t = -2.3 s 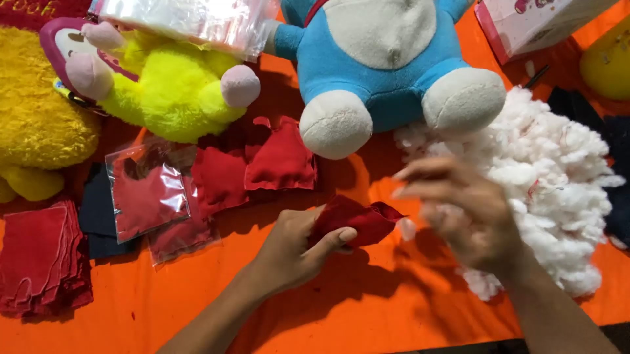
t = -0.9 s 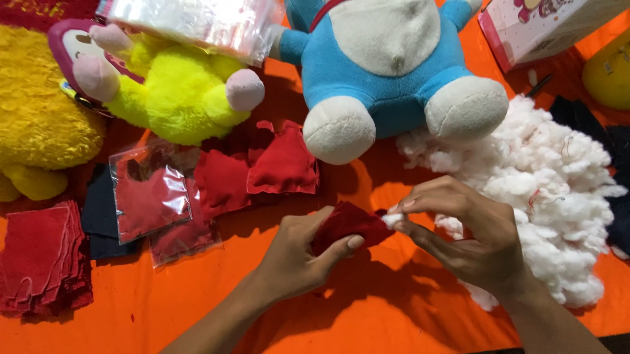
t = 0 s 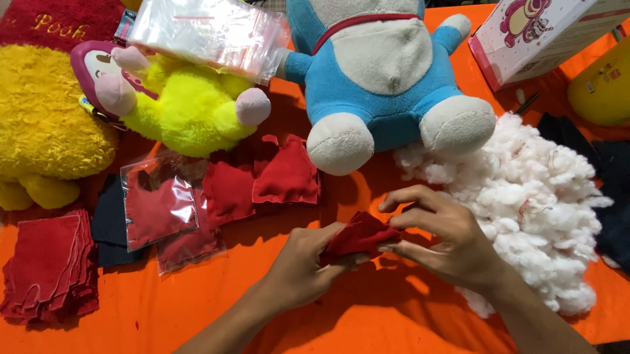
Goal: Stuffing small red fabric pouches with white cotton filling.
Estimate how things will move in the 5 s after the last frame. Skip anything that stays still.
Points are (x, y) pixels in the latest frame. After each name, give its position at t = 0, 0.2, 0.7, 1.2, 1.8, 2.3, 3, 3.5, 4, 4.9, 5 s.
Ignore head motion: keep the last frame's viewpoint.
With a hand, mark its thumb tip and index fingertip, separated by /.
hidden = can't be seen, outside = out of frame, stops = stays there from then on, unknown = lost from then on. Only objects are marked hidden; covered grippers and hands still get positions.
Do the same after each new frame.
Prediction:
red fabric pouch: (358, 237) (361, 239) (360, 239) (358, 236) (361, 234) (368, 242) stops
left hand: (367, 260)/(363, 244) (365, 257)/(367, 244) (362, 252)/(370, 237) (365, 256)/(366, 236) (367, 256)/(366, 238) (357, 256)/(370, 241) (353, 251)/(364, 244) (355, 247)/(368, 229) stops
right hand: (384, 244)/(386, 227) (380, 257)/(367, 248) (381, 255)/(375, 242) (377, 258)/(378, 237) (382, 252)/(381, 234) (383, 265)/(369, 251) (373, 254)/(374, 243) (374, 257)/(374, 246) (381, 249)/(389, 248) (382, 258)/(377, 249) (377, 262)/(380, 243)

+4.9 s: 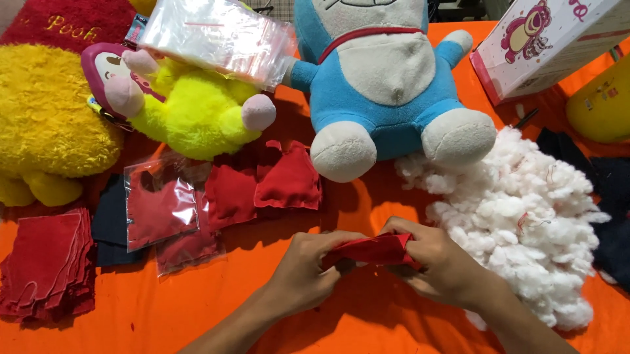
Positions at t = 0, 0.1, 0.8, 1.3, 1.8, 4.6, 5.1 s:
red fabric pouch: (370, 250) (368, 246) (364, 245) (368, 243) (366, 240) (351, 216) (355, 239)
left hand: (356, 258)/(372, 238) (360, 256)/(370, 235) (358, 258)/(363, 254) (354, 255)/(366, 241) (355, 250)/(361, 235) (345, 241)/(349, 240) (355, 251)/(357, 235)
right hand: (382, 266)/(377, 256) (376, 270)/(380, 251) (375, 267)/(365, 263) (372, 261)/(370, 248) (367, 262)/(368, 236) outside (362, 256)/(369, 229)

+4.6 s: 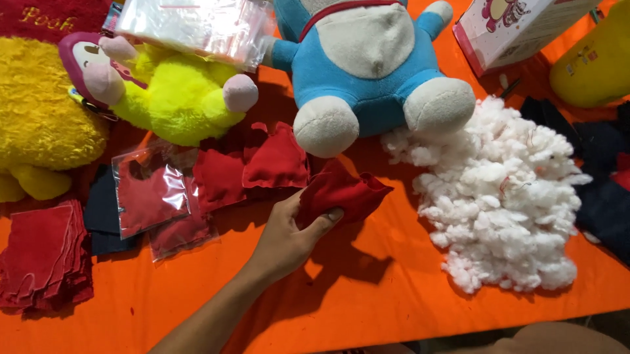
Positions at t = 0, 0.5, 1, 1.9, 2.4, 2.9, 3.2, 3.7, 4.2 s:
red fabric pouch: (341, 195) (344, 216) (346, 214) (355, 224) (351, 220) (353, 228) (354, 227) (350, 227) (356, 230)
left hand: (335, 219)/(339, 218) (345, 229)/(347, 213) (351, 232)/(347, 222) (342, 243)/(347, 236) (347, 237)/(346, 233) (341, 239)/(354, 228) (345, 239)/(345, 237) (345, 237)/(352, 232) (348, 236)/(347, 236)
right hand: (510, 331)/(504, 320) (350, 230)/(356, 204) (372, 224)/(375, 213) (356, 243)/(356, 224) (358, 236)/(363, 221) (357, 244)/(341, 229) (355, 248)/(354, 237) (367, 240)/(354, 229) (432, 186)/(402, 158)

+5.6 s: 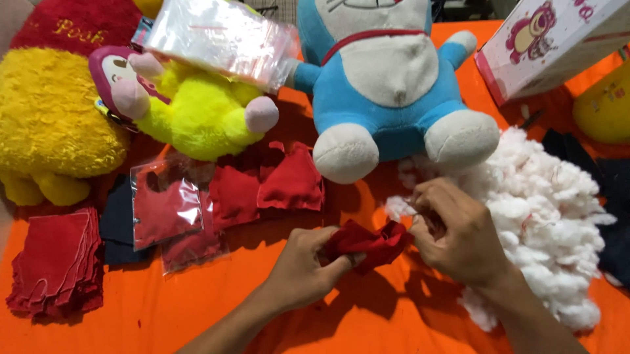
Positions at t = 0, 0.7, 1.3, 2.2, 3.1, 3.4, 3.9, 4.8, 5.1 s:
small white cotton tuft: (399, 207) (384, 207) (389, 204) (389, 198) (412, 193) (398, 188) (395, 200) hidden hidden
left hand: (361, 254)/(356, 255) (362, 254)/(358, 256) (362, 255)/(360, 255) (361, 254)/(357, 254) (358, 252)/(356, 253) (358, 252)/(359, 249) (359, 252)/(357, 251) (358, 251)/(355, 250) (354, 250)/(355, 240)
right hand: (421, 217)/(425, 217) (396, 230)/(384, 199) (385, 221)/(386, 206) (378, 222)/(383, 210) (414, 194)/(408, 180) (407, 203)/(397, 175) (395, 213)/(407, 203) (405, 245)/(391, 221) (398, 238)/(384, 217)

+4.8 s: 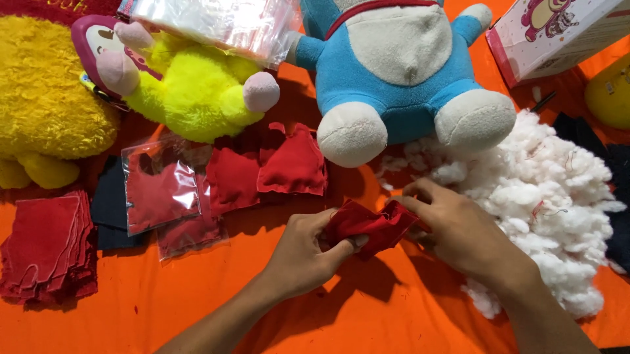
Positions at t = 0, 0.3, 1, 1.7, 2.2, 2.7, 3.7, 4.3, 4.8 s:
red fabric pouch: (369, 227) (365, 226) (364, 228) (361, 228) (366, 235) (365, 237) (370, 233) (370, 242) (375, 251)
left hand: (363, 238)/(360, 236) (361, 236)/(361, 226) (368, 240)/(364, 217) (366, 248)/(366, 227) (368, 255)/(373, 243) (373, 253)/(372, 251) (370, 247)/(379, 235) (370, 256)/(369, 258) (373, 261)/(362, 267)
right hand: (410, 231)/(396, 207) (404, 225)/(390, 203) (408, 208)/(408, 193) (385, 255)/(378, 232) (386, 247)/(373, 238) (385, 256)/(375, 243) (385, 251)/(384, 240) (387, 267)/(380, 260) (391, 197)/(384, 176)

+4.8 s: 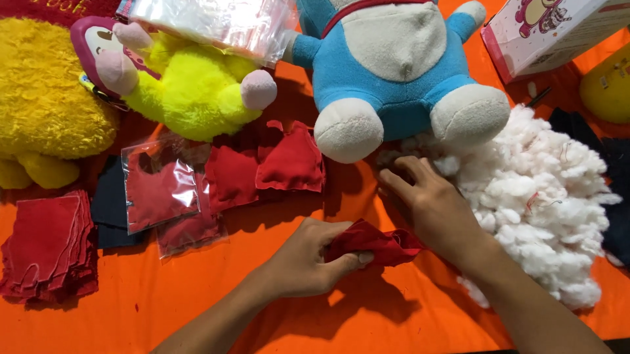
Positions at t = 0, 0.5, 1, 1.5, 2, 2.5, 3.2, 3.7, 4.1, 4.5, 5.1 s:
red fabric pouch: (372, 245) (370, 247) (371, 237) (360, 223) (359, 228) (359, 225) (364, 227) (367, 230) (365, 231) stops
small white cotton tuft: hidden (372, 181) (383, 186) (391, 207) hidden hidden hidden hidden hidden hidden hidden
left hand: (371, 254)/(360, 260) (371, 257)/(364, 265) (369, 249)/(367, 251) (361, 234)/(365, 224) (365, 238)/(363, 238) (371, 248)/(368, 226) (372, 246)/(364, 237) (368, 244)/(374, 230) (366, 246)/(372, 233) (360, 242)/(373, 231) (359, 246)/(374, 228)
right hand: (389, 193)/(381, 172) (385, 202)/(376, 182) (400, 188)/(396, 178) (399, 214)/(397, 202) (396, 218)/(386, 211) (384, 238)/(379, 221) (390, 239)/(388, 232) (389, 249)/(388, 246) (382, 249)/(385, 244) (385, 251)/(388, 249) (389, 247)/(389, 249)

